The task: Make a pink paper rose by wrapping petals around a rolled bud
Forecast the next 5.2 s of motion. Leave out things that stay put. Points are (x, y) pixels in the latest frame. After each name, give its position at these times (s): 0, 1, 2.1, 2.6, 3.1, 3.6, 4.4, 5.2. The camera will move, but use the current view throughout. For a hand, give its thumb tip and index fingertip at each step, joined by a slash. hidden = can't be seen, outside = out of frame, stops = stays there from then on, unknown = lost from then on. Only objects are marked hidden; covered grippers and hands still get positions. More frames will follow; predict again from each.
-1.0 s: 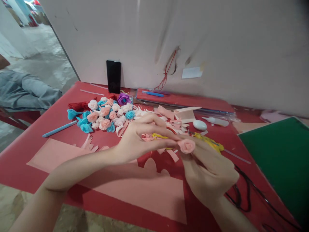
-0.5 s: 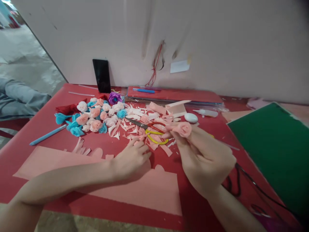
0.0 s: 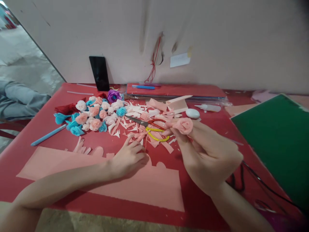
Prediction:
pink paper rose: (184, 126) (191, 122) (184, 152) (184, 147) (178, 143) (171, 131) (165, 132) (178, 129)
pink paper petal piece: (146, 159) (149, 155) (175, 142) (177, 139) (172, 135) (179, 129) (177, 133) (172, 140)
left hand: (147, 159)/(146, 161) (144, 146)/(145, 149) (164, 138)/(182, 142) (161, 141)/(182, 144) (174, 145)/(191, 144) (176, 139)/(185, 137) (176, 140)/(180, 142) (163, 143)/(182, 136)
right hand: (175, 127)/(163, 130) (175, 127)/(166, 126) (175, 140)/(168, 150) (172, 137)/(167, 148) (174, 135)/(169, 145) (178, 135)/(188, 120) (173, 137)/(166, 142) (182, 139)/(169, 141)

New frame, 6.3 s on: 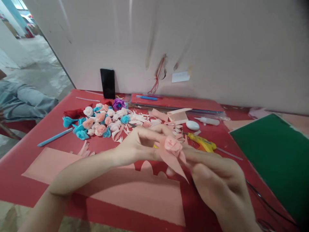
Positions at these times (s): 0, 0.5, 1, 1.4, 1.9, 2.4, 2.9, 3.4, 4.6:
pink paper rose: (173, 146) (170, 152) (166, 158) (163, 159) (172, 153) (179, 146) (173, 137) (174, 139) (179, 142)
pink paper petal piece: (172, 161) (173, 168) (173, 175) (172, 180) (169, 169) (172, 160) (170, 151) (171, 147) hidden
left hand: (173, 157)/(182, 156) (175, 166)/(181, 161) (174, 189)/(171, 170) (174, 186)/(175, 174) (177, 176)/(180, 162) (179, 160)/(184, 156) (178, 148)/(171, 152) (176, 147)/(174, 151) (179, 149)/(173, 148)
right hand: (185, 159)/(174, 170) (175, 174)/(170, 184) (171, 173)/(161, 189) (172, 180)/(167, 183) (163, 172)/(163, 177) (169, 155)/(165, 163) (167, 153)/(158, 157) (168, 151)/(161, 160) (172, 148)/(165, 142)

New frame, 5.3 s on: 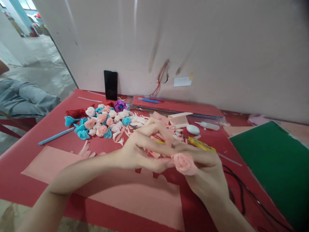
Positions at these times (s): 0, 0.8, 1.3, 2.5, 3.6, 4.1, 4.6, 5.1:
pink paper rose: (184, 163) (175, 178) (173, 183) (188, 156) (182, 158) (181, 155) (184, 165) (180, 183)
left hand: (180, 163)/(175, 164) (179, 176)/(178, 176) (178, 173)/(172, 180) (186, 165)/(182, 154) unknown
right hand: (169, 158)/(166, 167) (180, 163)/(178, 172) (185, 168)/(182, 179) (185, 160)/(181, 173) (177, 166)/(168, 168) (174, 161)/(174, 165) (176, 163)/(168, 172) (186, 160)/(177, 169)

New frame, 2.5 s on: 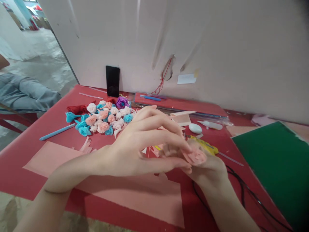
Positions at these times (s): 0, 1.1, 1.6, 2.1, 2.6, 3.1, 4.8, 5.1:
pink paper rose: (196, 156) (189, 158) (189, 155) (192, 165) (186, 183) (178, 189) (170, 190) (171, 188)
right hand: (192, 160)/(186, 173) (184, 166)/(173, 168) (181, 161)/(180, 165) (183, 162)/(173, 172) (191, 159)/(182, 169) (191, 166)/(182, 177) (193, 178)/(175, 179) (202, 180)/(179, 180)

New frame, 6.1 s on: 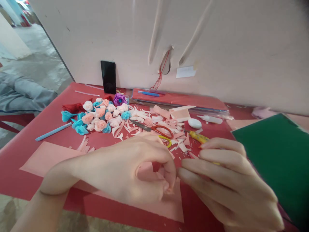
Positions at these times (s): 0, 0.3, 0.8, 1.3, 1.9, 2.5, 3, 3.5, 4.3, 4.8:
pink paper rose: (167, 188) (195, 173) (194, 160) (189, 162) (184, 166) (181, 165) (178, 171) (183, 146) (181, 142) (180, 143)
left hand: (159, 182)/(165, 190) (177, 151)/(190, 170) (198, 171)/(191, 164) (196, 170)/(190, 166) (191, 176)/(193, 173) (183, 172)/(188, 174) (172, 182)/(189, 168) (183, 156)/(172, 153) (171, 147)/(174, 144) (169, 143)/(177, 144)
right hand: (192, 171)/(175, 175) (193, 154)/(182, 162) (188, 151)/(177, 154) (188, 155)/(178, 156) (186, 157)/(174, 159) (181, 160)/(173, 162) (182, 155)/(181, 167) (194, 157)/(179, 155) (190, 155)/(181, 153) (186, 156)/(178, 155)

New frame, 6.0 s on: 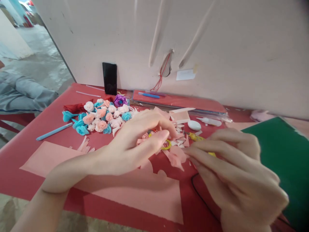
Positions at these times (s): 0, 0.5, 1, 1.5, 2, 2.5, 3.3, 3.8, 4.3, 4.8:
pink paper rose: (176, 157) (176, 163) (188, 162) (187, 134) (186, 135) (186, 139) (182, 143) (186, 154) (207, 144) (205, 147)
left hand: (164, 131)/(175, 142) (177, 157)/(175, 166) (176, 142)/(189, 163) (174, 137)/(183, 137) (180, 141)/(185, 147) (183, 143)/(182, 145) (177, 144)/(178, 149) (179, 158)/(180, 162) (187, 152)/(185, 158) (179, 145)/(175, 150)
right hand: (194, 150)/(183, 151) (177, 150)/(174, 162) (189, 157)/(174, 160) (182, 139)/(180, 140) (180, 144)/(180, 148) (176, 145)/(175, 157) (171, 154)/(168, 157) (176, 160)/(174, 168) (191, 147)/(190, 147) (184, 147)/(183, 145)

